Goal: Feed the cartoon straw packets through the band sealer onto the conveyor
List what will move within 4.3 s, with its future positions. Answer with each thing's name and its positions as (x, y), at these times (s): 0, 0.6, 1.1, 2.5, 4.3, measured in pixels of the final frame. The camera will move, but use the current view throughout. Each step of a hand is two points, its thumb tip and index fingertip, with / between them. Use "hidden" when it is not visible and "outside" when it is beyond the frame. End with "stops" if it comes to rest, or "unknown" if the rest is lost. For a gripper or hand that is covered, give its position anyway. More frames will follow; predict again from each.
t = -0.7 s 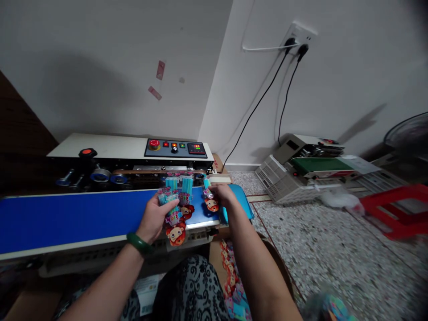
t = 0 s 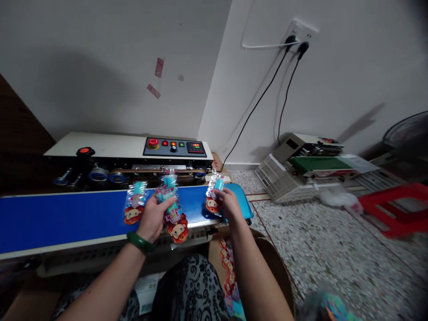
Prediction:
bunch of blue cartoon straw packets: (172, 207) (179, 218) (176, 215) (175, 228) hidden
blue cartoon straw packet: (214, 194) (163, 199) (100, 205) hidden hidden
blue cartoon straw packet: hidden (188, 196) (211, 195) (51, 210) hidden
left hand: (178, 196)/(173, 191) (184, 200)/(182, 191) (182, 197)/(177, 192) (177, 196)/(178, 196) unknown
right hand: (213, 190)/(215, 189) (187, 199)/(186, 190) (212, 187)/(215, 188) (204, 186)/(208, 185) (246, 289)/(243, 275)

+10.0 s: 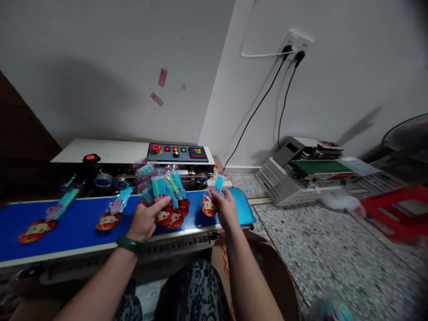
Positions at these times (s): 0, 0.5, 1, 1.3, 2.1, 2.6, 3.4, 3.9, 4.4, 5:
large bunch of blue cartoon straw packets: (164, 193) (169, 195) (169, 195) (169, 195) (177, 200) (174, 196) (180, 202) (175, 200) (178, 203) (175, 201)
blue cartoon straw packet: (213, 196) (195, 201) (195, 201) (195, 201) hidden hidden hidden hidden hidden hidden
blue cartoon straw packet: hidden hidden (201, 192) (220, 201) (150, 207) (150, 207) hidden hidden hidden hidden
green cartoon straw packet: hidden hidden hidden hidden (193, 203) (218, 202) (149, 206) (149, 206) hidden hidden
blue cartoon straw packet: hidden hidden hidden hidden hidden hidden (208, 190) (203, 200) (150, 204) (150, 204)
blue cartoon straw packet: hidden hidden hidden hidden hidden hidden hidden hidden (205, 193) (190, 199)
left hand: (171, 198)/(169, 193) (175, 199)/(173, 194) (177, 198)/(175, 193) (176, 201)/(173, 194) (185, 204)/(185, 196) (180, 201)/(177, 195) (186, 203)/(184, 199) (180, 200)/(178, 194) (184, 203)/(182, 198) (181, 199)/(179, 193)
right hand: (212, 191)/(215, 189) (200, 188)/(201, 186) (212, 188)/(210, 191) (218, 194)/(221, 194) (196, 196)/(197, 193) (219, 193)/(221, 191) (215, 185)/(208, 186) (204, 189)/(206, 191) (208, 192)/(206, 191) (197, 195)/(197, 189)

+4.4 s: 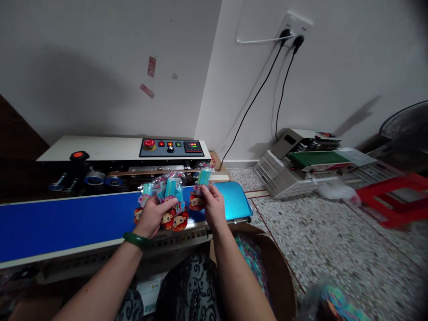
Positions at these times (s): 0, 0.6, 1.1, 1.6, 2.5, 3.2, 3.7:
blue cartoon straw packet: (200, 188) (185, 195) (185, 195) (185, 195) hidden hidden hidden
blue cartoon straw packet: hidden hidden (199, 198) (199, 194) (91, 210) hidden hidden
blue cartoon straw packet: hidden hidden hidden hidden (212, 194) (156, 200) (102, 205)
left hand: (178, 198)/(177, 194) (175, 195)/(173, 189) (178, 196)/(177, 190) (174, 194)/(172, 184) (175, 193)/(171, 186) (180, 196)/(176, 187) (176, 194)/(173, 189)
right hand: (203, 187)/(202, 186) (192, 190)/(193, 184) (198, 195)/(197, 190) (202, 184)/(203, 186) (211, 186)/(213, 185) (194, 197)/(194, 193) (203, 184)/(205, 185)

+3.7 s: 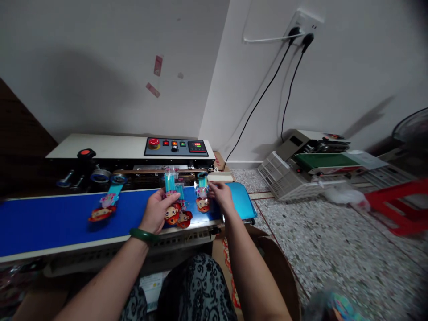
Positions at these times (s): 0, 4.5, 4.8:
bunch of green cartoon straw packets: hidden (275, 279) (275, 250)
left hand: (180, 193)/(177, 189) (223, 261)/(224, 250) (268, 276)/(257, 218)
right hand: (207, 184)/(209, 185) (277, 273)/(287, 281) (272, 251)/(269, 238)

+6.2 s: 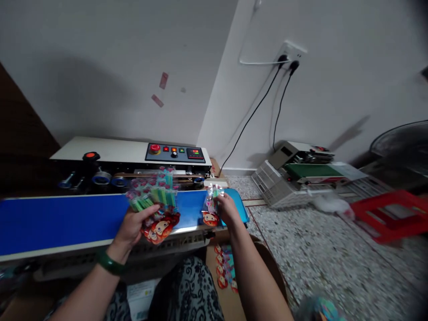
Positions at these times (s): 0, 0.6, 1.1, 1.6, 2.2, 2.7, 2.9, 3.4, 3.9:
bunch of green cartoon straw packets: (155, 203) (159, 203) (170, 210) (162, 206) (163, 203) (167, 203) (164, 203) (163, 202) (167, 206)
green cartoon straw packet: (212, 205) (189, 201) (189, 201) (189, 201) hidden hidden hidden hidden hidden
blue cartoon straw packet: hidden hidden (188, 205) (215, 201) (188, 203) (188, 203) (188, 203) (188, 203) hidden
blue-green cartoon straw packet: hidden hidden hidden hidden hidden (190, 200) (196, 198) (207, 201) hidden
left hand: (160, 206)/(157, 200) (163, 205)/(160, 197) (176, 210)/(175, 200) (166, 204)/(163, 198) (167, 202)/(165, 197) (172, 201)/(170, 196) (170, 200)/(169, 196) (168, 200)/(165, 195) (176, 204)/(173, 196)
right hand: (214, 195)/(217, 194) (198, 185)/(198, 184) (190, 195)/(186, 193) (218, 193)/(220, 190) (195, 190)/(196, 189) (199, 196)/(198, 199) (202, 195)/(205, 193) (206, 193)/(208, 191) (183, 200)/(186, 201)

